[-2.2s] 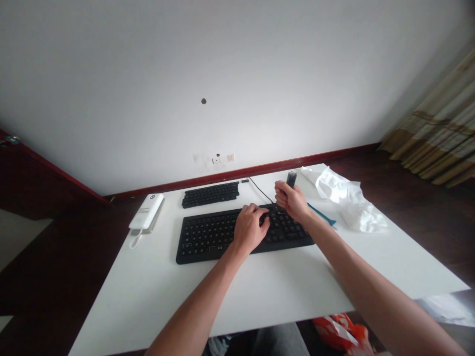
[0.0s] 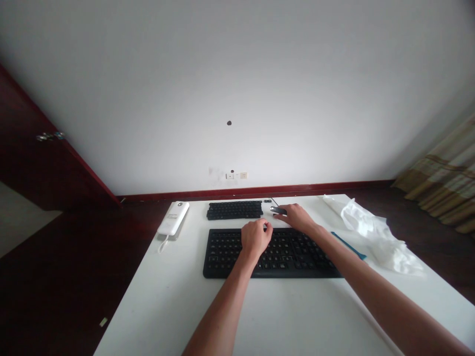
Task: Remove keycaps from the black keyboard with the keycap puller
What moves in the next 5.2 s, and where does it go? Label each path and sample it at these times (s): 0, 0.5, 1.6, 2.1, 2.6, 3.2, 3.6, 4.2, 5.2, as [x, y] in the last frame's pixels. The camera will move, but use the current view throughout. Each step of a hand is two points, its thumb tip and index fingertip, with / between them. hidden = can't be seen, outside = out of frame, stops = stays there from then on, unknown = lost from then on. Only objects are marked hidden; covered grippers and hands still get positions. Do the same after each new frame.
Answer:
black keycap puller: [280, 211] [288, 217] [273, 204] [271, 202] [266, 199] [302, 213] [302, 224] [285, 214] [292, 219]
black keycap: hidden hidden hidden hidden hidden hidden [298, 232] [280, 219] [267, 208]
right hand: [276, 215]/[277, 214] [281, 218]/[289, 224] [268, 207]/[275, 213] [266, 204]/[271, 209] [266, 203]/[267, 203] [295, 217]/[303, 221] [302, 242]/[301, 237] [281, 216]/[287, 221] [284, 220]/[291, 226]

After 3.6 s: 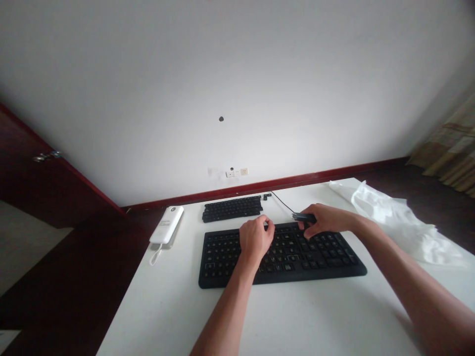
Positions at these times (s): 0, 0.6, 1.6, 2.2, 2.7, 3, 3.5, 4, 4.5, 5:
black keycap puller: [305, 218] [287, 208] [294, 212] [297, 213] [296, 213] [294, 211] [275, 207] stops
black keycap: [302, 226] [282, 214] [267, 203] [267, 203] [267, 203] [267, 203] [266, 202] [269, 200] stops
right hand: [307, 238]/[306, 232] [282, 210]/[289, 215] [285, 215]/[295, 221] [291, 214]/[287, 214] [295, 214]/[287, 213] [291, 212]/[285, 210] [279, 210]/[267, 199] [282, 209]/[273, 197] [284, 209]/[274, 200] [280, 211]/[268, 200]

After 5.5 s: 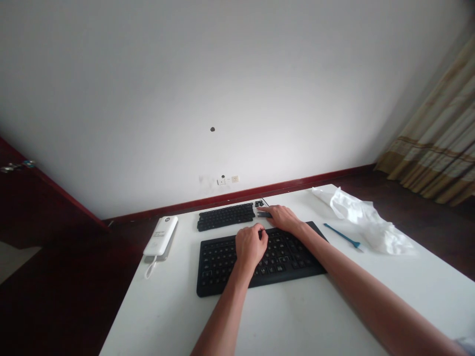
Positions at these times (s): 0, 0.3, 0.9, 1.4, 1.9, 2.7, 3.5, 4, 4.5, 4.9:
black keycap puller: [265, 215] [266, 214] [312, 196] [310, 210] [307, 212] [302, 213] [302, 223] [300, 221] [296, 223] [303, 213]
left hand: [263, 231]/[263, 232] [263, 231]/[263, 231] [270, 235]/[272, 232] [302, 258]/[291, 241] [298, 255]/[291, 242] [288, 250]/[288, 242] [292, 247]/[289, 243] [296, 251]/[290, 243] stops
right hand: [269, 217]/[259, 207] [270, 217]/[260, 207] [297, 195]/[303, 206] [296, 209]/[307, 219] [291, 210]/[304, 221] [286, 212]/[300, 223] [289, 226]/[304, 234] [284, 224]/[300, 232] [277, 222]/[294, 234] [287, 212]/[302, 222]

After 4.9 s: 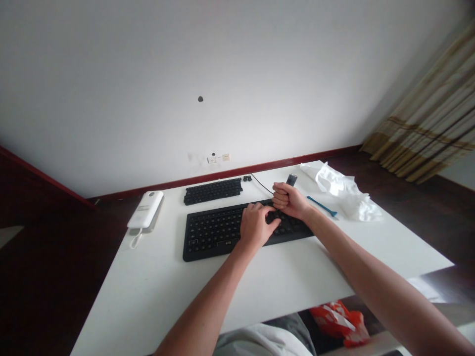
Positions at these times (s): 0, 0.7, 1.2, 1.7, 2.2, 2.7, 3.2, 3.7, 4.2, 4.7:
black keycap puller: [289, 185] [295, 181] [277, 196] [272, 199] [275, 192] [259, 188] [251, 181] [257, 177] [252, 175] [251, 176]
black keycap: hidden hidden [264, 202] [261, 201] [268, 195] [254, 192] [247, 186] stops
left hand: [278, 220]/[276, 212] [277, 219]/[277, 214] [268, 204]/[265, 206] [262, 200]/[261, 204] [245, 203]/[246, 206] [186, 206]/[187, 208] stops
right hand: [273, 184]/[287, 194] [282, 182]/[294, 190] [266, 203]/[267, 198] [264, 204]/[258, 195] [269, 197]/[267, 190] [257, 193]/[255, 189] [249, 188]/[249, 184] [254, 182]/[257, 180] [249, 181]/[253, 179] [249, 180]/[250, 178]

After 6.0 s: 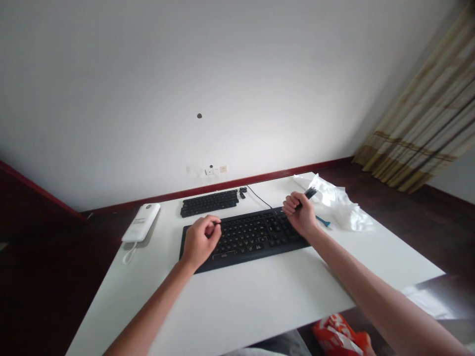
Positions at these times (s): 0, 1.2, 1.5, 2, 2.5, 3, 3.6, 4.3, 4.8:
black keycap puller: [305, 198] [291, 196] [288, 199] [288, 206] [286, 205] [283, 203] [293, 200] stops
left hand: [219, 226]/[220, 224] [289, 251]/[275, 223] [288, 250]/[279, 229] [288, 253]/[278, 231] [287, 252]/[275, 231] [288, 254]/[276, 227] [288, 253]/[277, 223] [285, 253]/[275, 233] [285, 253]/[275, 230]
right hand: [292, 193]/[300, 204] [279, 197]/[288, 206] [275, 202]/[285, 211] [272, 207]/[283, 217] unknown

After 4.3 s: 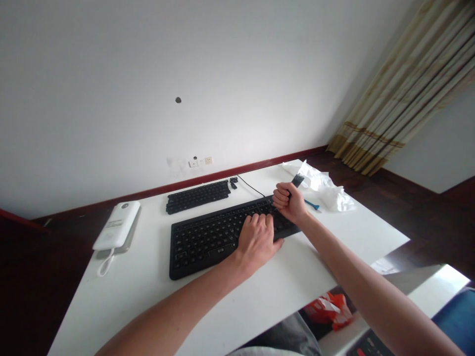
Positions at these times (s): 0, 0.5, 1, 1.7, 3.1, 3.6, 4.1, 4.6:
black keycap puller: [293, 186] [291, 189] [293, 189] [301, 185] [286, 187] [281, 191] [284, 192] [287, 189]
left hand: [282, 240]/[271, 222] [281, 240]/[271, 219] [282, 238]/[272, 219] [278, 231]/[271, 217] [279, 231]/[273, 220] [280, 235]/[276, 225] stops
right hand: [279, 186]/[288, 196] [276, 189]/[286, 197] [277, 187]/[287, 197] [285, 182]/[294, 193] [271, 186]/[283, 197] [266, 194]/[279, 204] [269, 195]/[281, 204] [273, 188]/[283, 200]

